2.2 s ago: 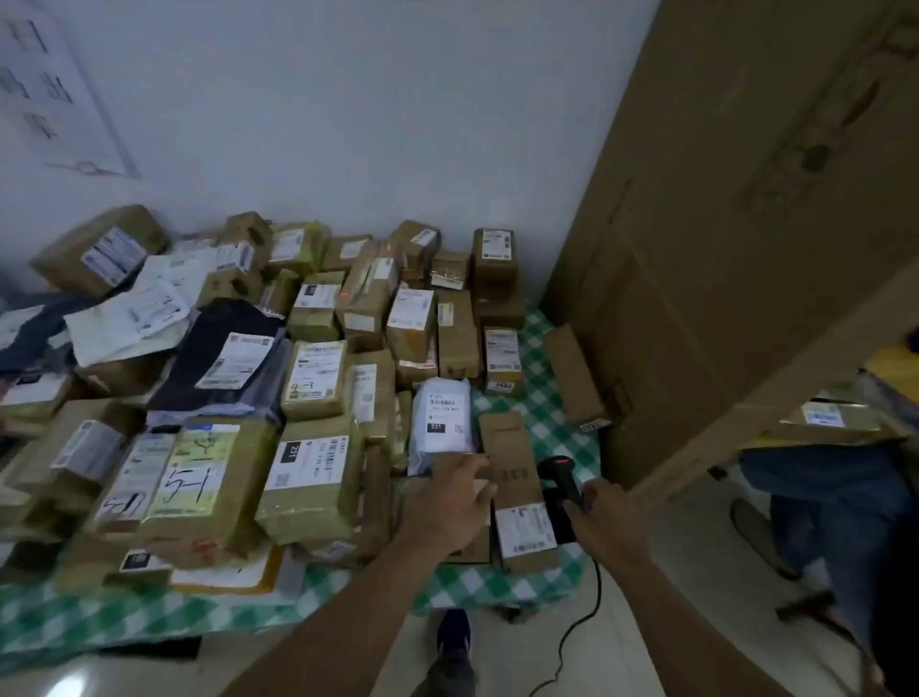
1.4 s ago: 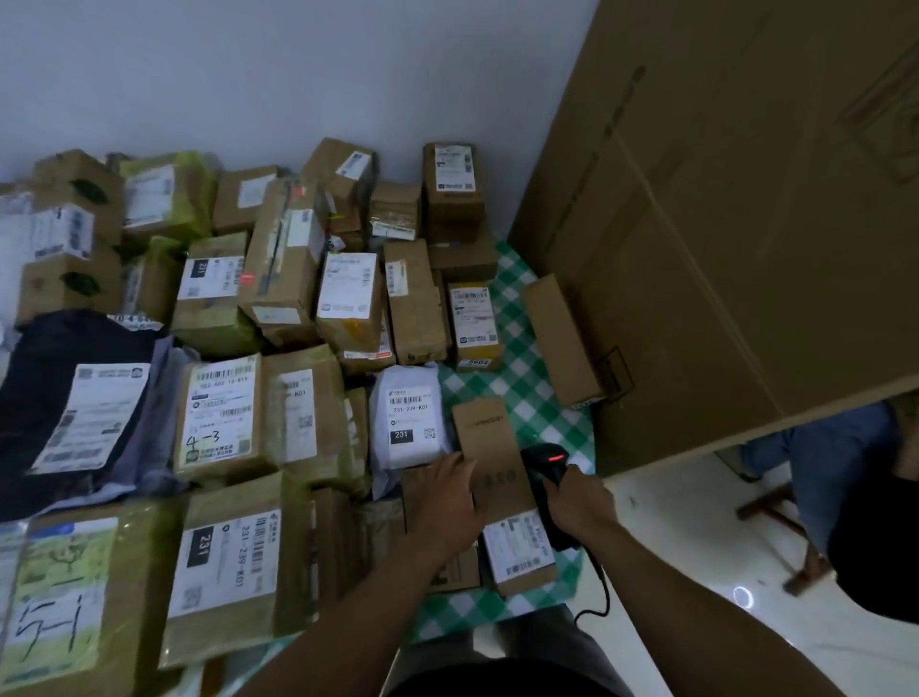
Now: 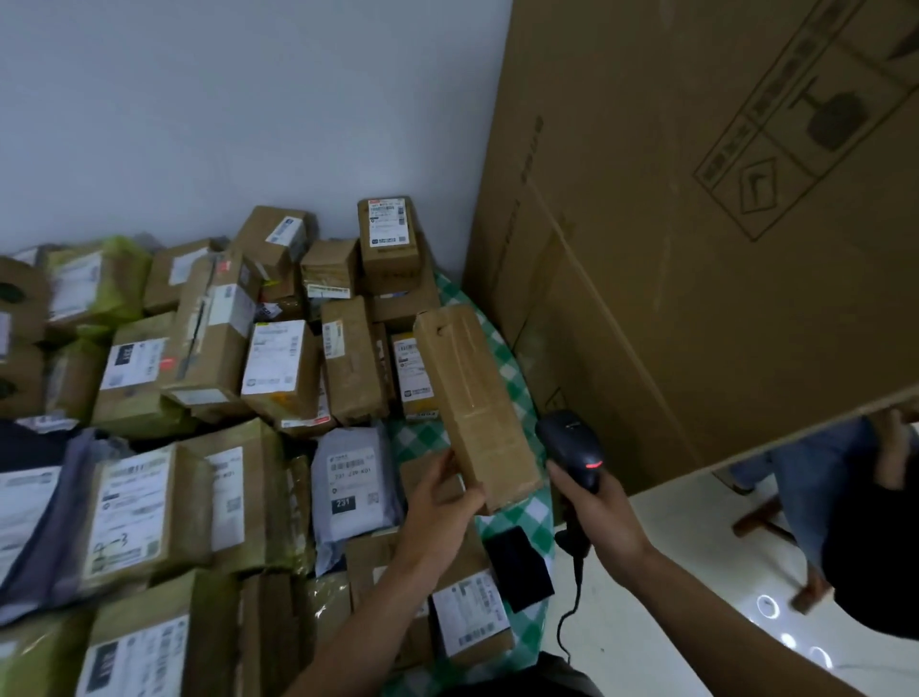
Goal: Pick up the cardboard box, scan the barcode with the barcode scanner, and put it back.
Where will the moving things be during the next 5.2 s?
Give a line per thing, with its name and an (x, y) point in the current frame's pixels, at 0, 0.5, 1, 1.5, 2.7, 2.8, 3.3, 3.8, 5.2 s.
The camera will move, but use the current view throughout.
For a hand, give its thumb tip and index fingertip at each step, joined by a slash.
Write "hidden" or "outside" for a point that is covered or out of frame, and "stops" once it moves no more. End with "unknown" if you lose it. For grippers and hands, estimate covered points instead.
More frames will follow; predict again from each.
black barcode scanner: (572, 450) (525, 440) (523, 454) (504, 460) (574, 448) (572, 448) (538, 450) (512, 483) (492, 429)
long plain cardboard box: (477, 407) (433, 400) (441, 407) (439, 404) (502, 403) (508, 396) (503, 389) stops
long cardboard box with printed Chinese characters: (458, 572) (458, 572) (458, 572) (458, 572) (458, 572) (458, 572) (458, 572) (455, 557) (391, 401)
left hand: (489, 483)/(471, 448) (476, 473)/(448, 442) (435, 459)/(415, 415) (423, 427)/(415, 387) (504, 418)/(501, 415) (511, 417)/(505, 408) (473, 446)/(466, 431) (474, 512)/(408, 476) (386, 442)/(360, 390)
right hand: (545, 465)/(550, 470) (480, 493)/(492, 458) (507, 486)/(515, 486) (511, 494)/(511, 478) (559, 474)/(565, 477) (556, 475)/(564, 483) (527, 482)/(536, 490) (503, 516)/(511, 515) (477, 460)/(477, 452)

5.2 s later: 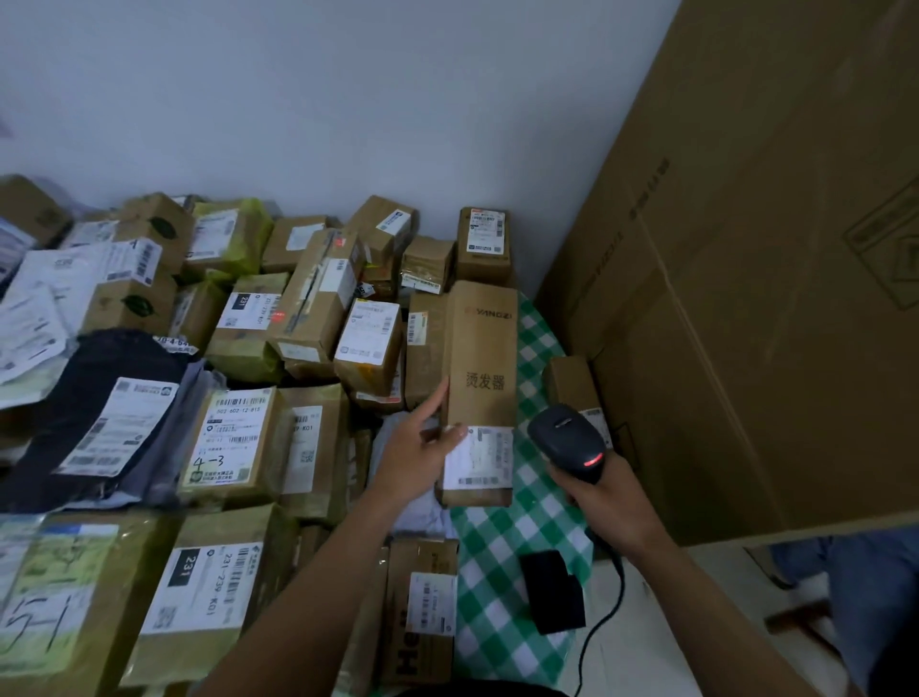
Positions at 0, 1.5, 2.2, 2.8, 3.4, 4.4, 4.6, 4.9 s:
black barcode scanner: (567, 443) (536, 470) (636, 459) (597, 441) (598, 446) (592, 485) (598, 494) (598, 493)
long cardboard box with printed Chinese characters: (480, 394) (470, 393) (593, 404) stops
small box with yellow tape: (494, 371) (494, 371) (494, 371) (493, 362) (504, 366) (545, 457) (548, 451) (527, 450)
left hand: (462, 432)/(446, 378) (458, 414)/(452, 360) (591, 428)/(567, 395) (502, 404)/(493, 384) (519, 397)/(483, 386) (548, 500)/(528, 462) (552, 494)/(539, 453) (523, 499)/(507, 450)
right hand: (547, 469)/(547, 462) (528, 500)/(531, 489) (612, 479)/(616, 478) (576, 460)/(582, 452) (574, 464)/(577, 454) (574, 509)/(581, 517) stops

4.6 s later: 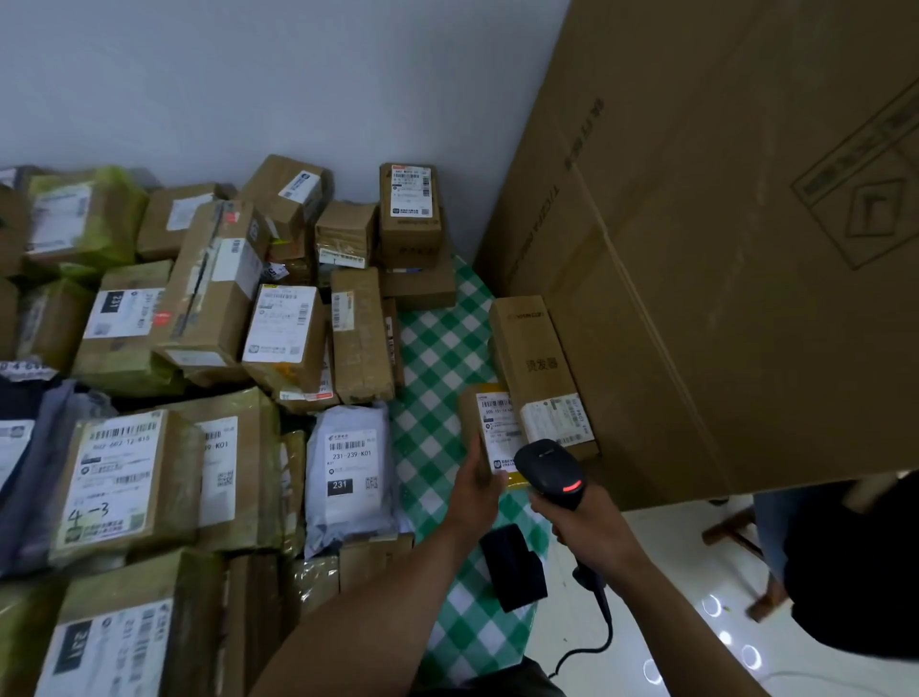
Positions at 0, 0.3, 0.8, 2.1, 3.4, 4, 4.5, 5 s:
black barcode scanner: (550, 473) (549, 472) (508, 443) (559, 458) (507, 299) (506, 301) (518, 303) (522, 293)
small box with yellow tape: (495, 435) (473, 438) (448, 438) (498, 443) stops
cardboard box with red-marked label: (411, 210) (411, 210) (411, 210) (411, 210) (409, 193) (421, 203) (433, 197) (455, 217)
left hand: (505, 473)/(488, 431) (475, 483)/(454, 435) (450, 486)/(420, 433) (495, 488)/(490, 442) (419, 222)/(373, 214) (432, 248)/(385, 230) (443, 224)/(400, 220) (463, 261)/(432, 226)
right hand: (532, 499)/(538, 502) (529, 498)/(534, 502) (485, 464)/(490, 477) (536, 476)/(539, 496) (487, 311)/(488, 319) (485, 314)/(486, 320) (497, 318)/(500, 327) (500, 306)/(502, 316)

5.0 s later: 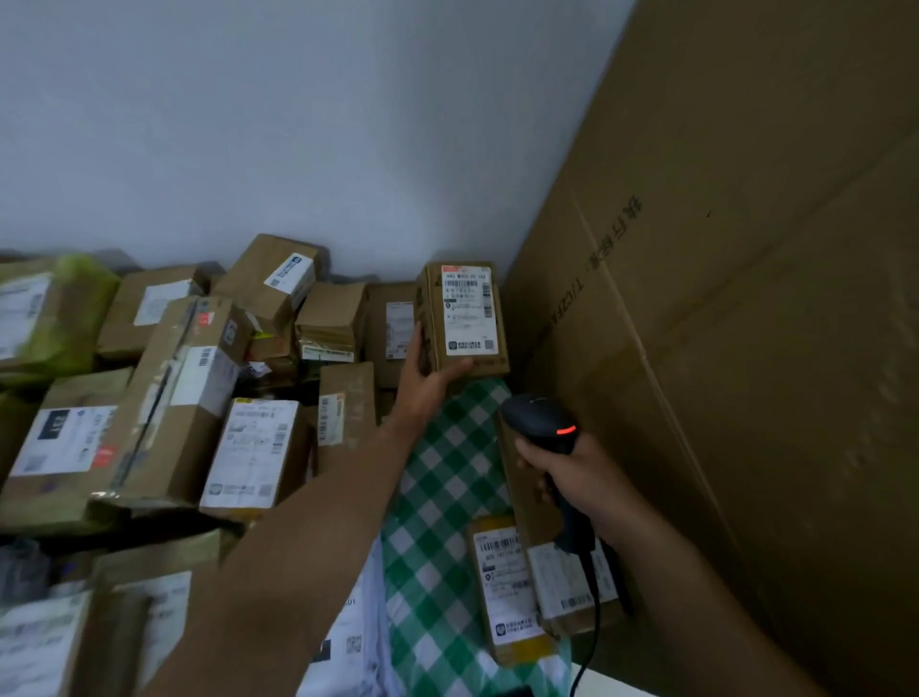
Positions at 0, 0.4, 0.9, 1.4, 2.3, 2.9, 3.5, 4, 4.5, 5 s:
black barcode scanner: (541, 427) (573, 494) (591, 560) (593, 566) (570, 520) (529, 451) (547, 445) (623, 499) (619, 543) (567, 552)
cardboard box with red-marked label: (462, 319) (466, 404) (454, 480) (454, 484) (476, 462) (473, 454) stops
small taped cardboard box: (332, 320) (332, 320) (332, 320) (332, 320) (332, 320) (396, 322) (425, 304) (487, 483) (502, 579) (471, 568)
left hand: (471, 369)/(436, 323) (479, 459)/(437, 400) (473, 537)/(402, 461) (465, 536)/(418, 473) (464, 491)/(463, 462) (423, 356)/(401, 320) (440, 347)/(403, 289) (462, 561)/(476, 488) (471, 599)/(453, 523) (451, 614)/(426, 515)
right hand: (514, 443)/(517, 455) (538, 515)/(538, 531) (548, 583)/(554, 602) (551, 591)/(552, 606) (543, 541)/(541, 551) (502, 469)/(503, 478) (518, 460)/(515, 464) (577, 488)/(575, 485) (562, 576)/(567, 558) (526, 575)/(529, 553)

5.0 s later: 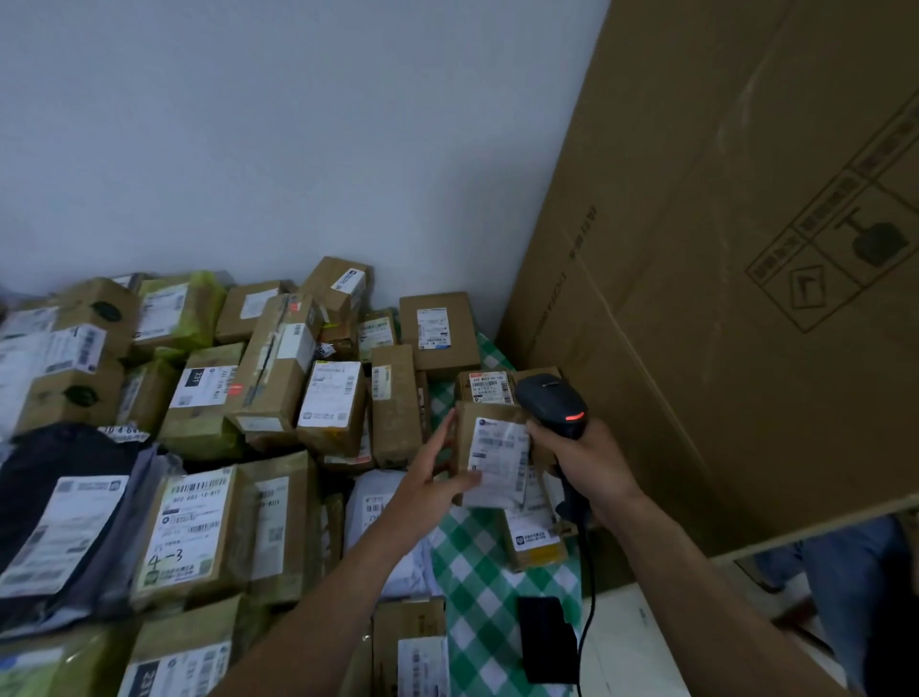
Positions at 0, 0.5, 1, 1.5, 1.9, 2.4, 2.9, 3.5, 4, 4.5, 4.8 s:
black barcode scanner: (553, 408) (525, 429) (524, 436) (592, 437) (576, 442) (546, 398) (536, 365) (528, 369) (532, 367) (534, 358) (542, 331)
small taped cardboard box: (492, 454) (452, 407) (452, 413) (506, 456) (524, 485) (521, 492) stops
wide flat cardboard box: (439, 332) (439, 332) (439, 332) (439, 332) (439, 332) (439, 332) (444, 319) (471, 326) (480, 327) (473, 299) (464, 267)
left hand: (480, 473)/(459, 410) (463, 422)/(407, 383) (463, 429)/(408, 393) (500, 474)/(476, 437) (526, 504)/(507, 466) (490, 389)/(479, 387) (466, 343)/(458, 327) (487, 347)/(456, 320) (486, 355)/(445, 337) (469, 330)/(440, 302) (458, 316)/(416, 273)
right hand: (527, 423)/(529, 414) (501, 446)/(503, 450) (502, 452)/(502, 450) (567, 446)/(567, 449) (552, 450)/(552, 458) (525, 412)/(527, 422) (518, 373)/(518, 375) (513, 375)/(513, 382) (515, 373)/(515, 381) (515, 366)/(516, 376) (523, 341)/(522, 352)

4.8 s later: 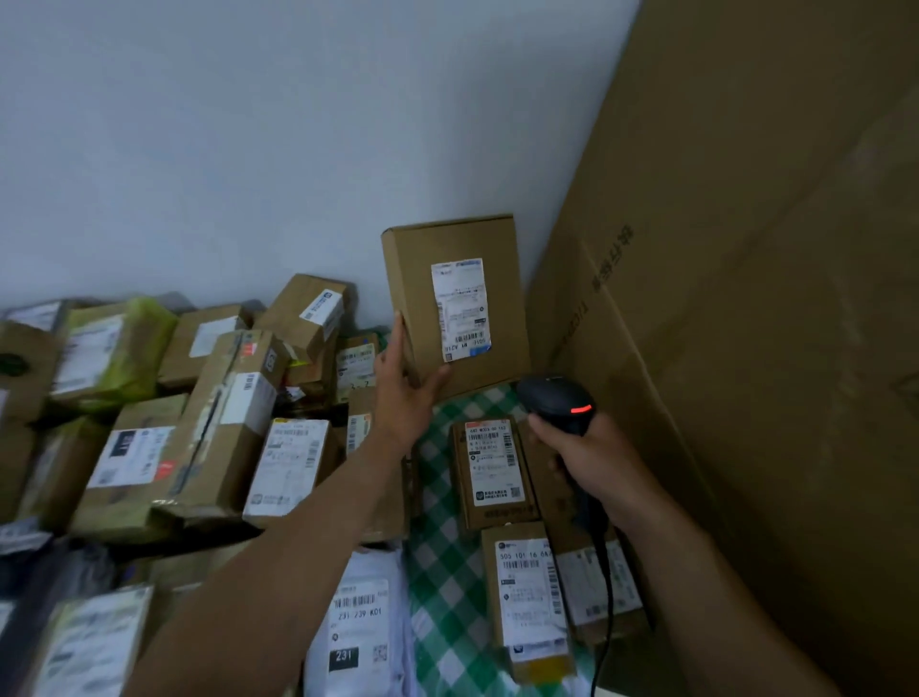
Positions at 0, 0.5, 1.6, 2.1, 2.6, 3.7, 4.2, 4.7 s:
black barcode scanner: (557, 407) (548, 441) (562, 439) (554, 433) (544, 463) (510, 581) (478, 627) (494, 622)
wide flat cardboard box: (458, 306) (458, 339) (468, 333) (487, 371) stops
narrow cardboard box with folded label: (372, 446) (372, 446) (372, 446) (372, 446) (372, 446) (416, 468) (449, 497) (408, 490)
left hand: (450, 368)/(398, 312) (453, 409)/(390, 346) (467, 373)/(434, 338) (464, 398)/(453, 379) (449, 428)/(442, 410) (436, 621)/(383, 547) (412, 652)/(390, 598) (348, 623)/(338, 556)
right hand: (531, 419)/(530, 433) (512, 456)/(515, 476) (538, 453)/(542, 456) (530, 444)/(534, 446) (518, 481)/(519, 486) (477, 606)/(480, 595) (444, 654)/(456, 610) (465, 658)/(473, 654)

